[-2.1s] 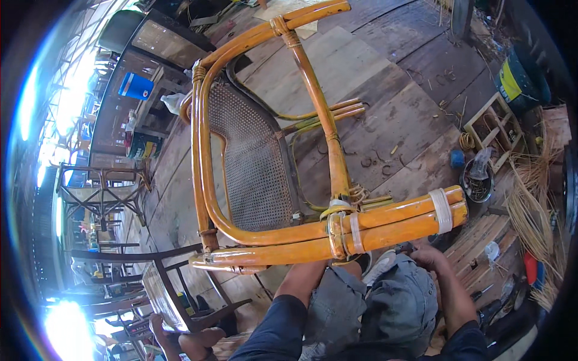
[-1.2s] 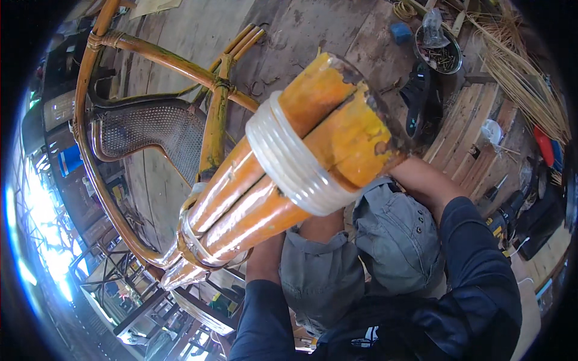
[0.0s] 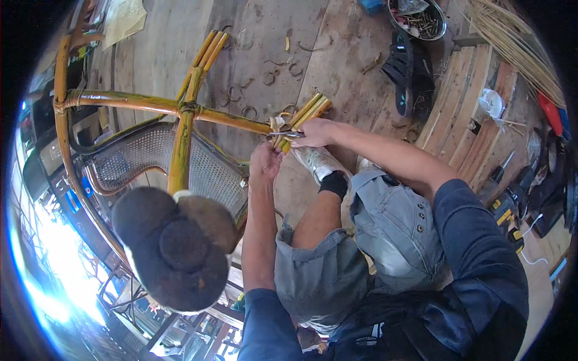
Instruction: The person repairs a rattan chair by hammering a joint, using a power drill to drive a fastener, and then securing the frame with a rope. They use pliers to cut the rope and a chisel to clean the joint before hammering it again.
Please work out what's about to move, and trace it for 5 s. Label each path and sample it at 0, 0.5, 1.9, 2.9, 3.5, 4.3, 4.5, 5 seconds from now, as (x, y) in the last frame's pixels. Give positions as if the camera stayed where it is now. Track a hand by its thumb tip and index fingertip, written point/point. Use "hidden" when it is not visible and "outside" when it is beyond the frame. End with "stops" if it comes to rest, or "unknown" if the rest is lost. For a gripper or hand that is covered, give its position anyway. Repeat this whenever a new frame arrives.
rattan chair: (167, 158) (167, 158) (165, 164) (149, 244) (136, 214) (151, 161) (153, 162) (157, 167)
black-handled snips: (291, 134) (348, 86) (347, 76) stops
short curled rattan strip: (275, 128) (207, 112) hidden hidden hidden hidden hidden hidden
pale rattan binding strip: hidden hidden hidden (207, 316) (207, 316) (198, 278) (187, 260) (189, 312)
left hand: (270, 140)/(273, 140) (204, 119)/(212, 110) (278, 170)/(272, 154) (233, 231)/(224, 218) (201, 235)/(176, 221) (219, 236)/(208, 221) (205, 235)/(204, 225) (200, 283)/(201, 266)
right hand: (294, 146)/(306, 139) (329, 90)/(334, 76) (305, 115)/(305, 114) (304, 192)/(297, 185) (283, 205)/(276, 205) (263, 219)/(258, 214) (261, 222)/(256, 220) (254, 202)/(262, 209)

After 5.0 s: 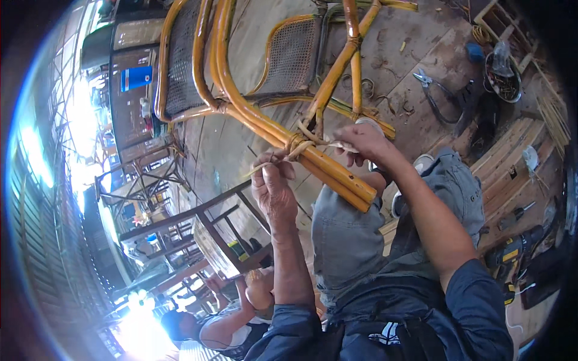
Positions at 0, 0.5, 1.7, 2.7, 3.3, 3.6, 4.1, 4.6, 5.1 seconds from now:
rattan chair: (262, 72) (262, 72) (262, 72) (275, 67) (295, 55) stops
pale rattan binding strip: (266, 165) (277, 182) (289, 154) (279, 168) (288, 138) (288, 147) (285, 162) (289, 167) (296, 159)
left hand: (265, 167)/(272, 156) (291, 176)/(290, 168) (290, 164)/(283, 159) (302, 177)/(291, 172) (286, 167)/(282, 155) (285, 155)/(279, 144) (270, 153)/(272, 147) (277, 147)/(271, 144) (277, 149)/(281, 142)
right hand: (338, 136)/(338, 147) (356, 125)/(353, 129) (334, 131)/(333, 125) (333, 192)/(335, 167) (371, 98)/(367, 97) (451, 160)/(448, 150) (484, 272)/(488, 269) (469, 269)/(474, 262) (480, 190)/(480, 183)

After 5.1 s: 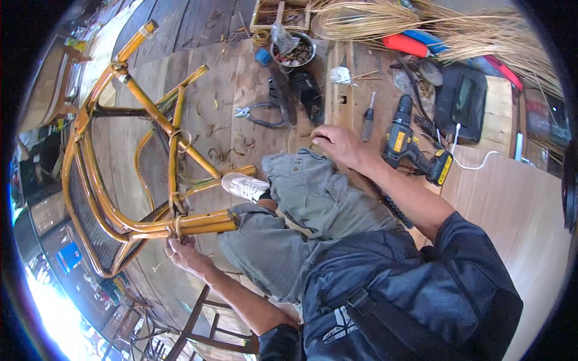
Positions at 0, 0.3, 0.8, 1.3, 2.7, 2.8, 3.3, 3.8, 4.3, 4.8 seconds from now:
rattan chair: (140, 167) (140, 167) (140, 167) (140, 167) (140, 167) (140, 167) (140, 167) (121, 207) (124, 202) (124, 202)
black-handled snips: (258, 114) (258, 114) (263, 109) (203, 181) (262, 144) (275, 148) (245, 130) (164, 182) (144, 208) (162, 282)
pale rattan binding strip: (173, 235) (183, 244) (200, 274) (205, 260) (219, 238) (229, 235) (215, 225) (139, 218) hidden hidden
curved pale rattan strip: (183, 228) (183, 228) (183, 228) (183, 228) (187, 236) (193, 223) (199, 228) stops
left hand: (173, 240)/(175, 235) (181, 247)/(182, 243) (188, 252)/(192, 244) (186, 241)/(187, 233) (226, 235)/(218, 236) (226, 225)/(221, 223) (213, 225)/(207, 216) (147, 222)/(134, 224) (153, 245)/(156, 233) (151, 293)/(146, 278)
right hand: (315, 141)/(314, 137) (256, 125)/(255, 111) (269, 119)/(265, 100) (181, 182)/(210, 185) (269, 171)/(272, 153) (278, 172)/(277, 151) (242, 151)/(248, 138) (173, 209)/(171, 184) (154, 222)/(136, 205) (121, 207)/(124, 208)

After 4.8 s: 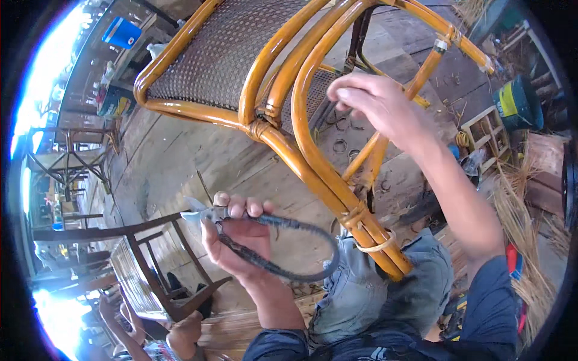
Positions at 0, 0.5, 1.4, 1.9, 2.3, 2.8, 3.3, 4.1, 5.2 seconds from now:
black-handled snips: (257, 236) (265, 203) (248, 153) (265, 168) (270, 174) (270, 176) (268, 176) (276, 170) (365, 248)
left hand: (210, 221)/(230, 198) (265, 191)/(263, 181) (260, 144)/(250, 130) (261, 145)/(262, 138) (256, 147)/(269, 138) (257, 148)/(263, 136) (262, 145)/(264, 139) (266, 145)/(272, 139) (343, 281)/(336, 246)
right hand: (336, 102)/(326, 105) (266, 114)/(264, 116) (274, 120)/(266, 114) (284, 133)/(281, 126) (283, 140)/(278, 133) (395, 91)/(391, 92) (274, 131)/(267, 123) (284, 110)/(282, 113) (394, 219)/(387, 193)

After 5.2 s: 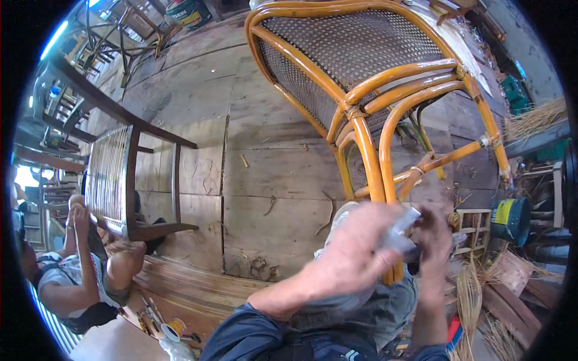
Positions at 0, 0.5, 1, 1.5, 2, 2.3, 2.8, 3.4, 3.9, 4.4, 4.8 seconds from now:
black-handled snips: (400, 235) (424, 282) (415, 254) (402, 196) (407, 222) (390, 236) (386, 233) (387, 238) (386, 233) stops
curved pale rattan strip: (395, 239) (395, 239) (379, 230) (372, 241) (328, 261) (240, 245) hidden hidden hidden hidden hidden
left hand: (395, 246)/(401, 215) (426, 300)/(432, 259) (368, 243)/(366, 231) (360, 262)/(363, 253) (313, 281)/(286, 279) (240, 238)/(239, 241) (365, 227)/(351, 198) (370, 223)/(377, 200) (368, 208)/(373, 200) (366, 203)/(375, 197) (309, 184)/(311, 176)
right hand: (419, 226)/(417, 209) (387, 320)/(405, 280) (412, 265)/(412, 259) (405, 215)/(408, 210) (402, 227)/(402, 227) (389, 240)/(397, 239) (383, 241)/(397, 232) (383, 246)/(394, 240) (383, 244)/(397, 237) (384, 243)/(398, 233) (380, 242)/(395, 232)

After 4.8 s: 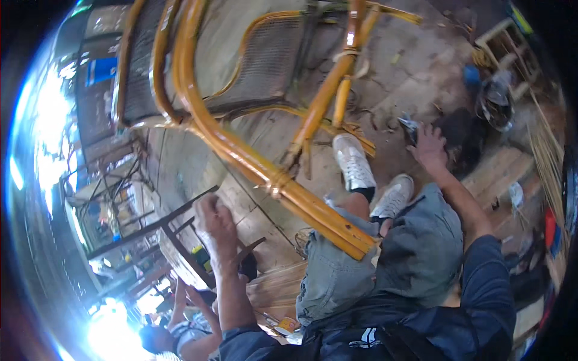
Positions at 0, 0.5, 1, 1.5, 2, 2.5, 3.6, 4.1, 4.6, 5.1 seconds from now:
rattan chair: (244, 81) (244, 81) (244, 81) (237, 72) (233, 84) (227, 94) (215, 109) (210, 115) (203, 111) (212, 104)
dark-handled knife: (496, 242) (496, 242) (496, 242) (504, 217) (309, 237) (299, 208) (267, 213) (320, 236) (372, 211) (300, 164)
left hand: (224, 206)/(219, 200) (235, 160)/(240, 161) (237, 168)/(258, 156) (257, 167)/(290, 145) (281, 161)/(309, 142) (294, 170)/(321, 156) (309, 186)/(316, 162) (298, 183)/(274, 169) (299, 169)/(302, 170) (275, 175)/(295, 155)
right hand: (413, 149)/(422, 124) (531, 255)/(534, 243) (469, 275)/(469, 271) (492, 226)/(499, 217) (334, 234)/(334, 205) (314, 211)/(331, 194) (296, 214)/(307, 205) (344, 247)/(361, 225) (369, 232)/(389, 204) (318, 197)/(331, 158)

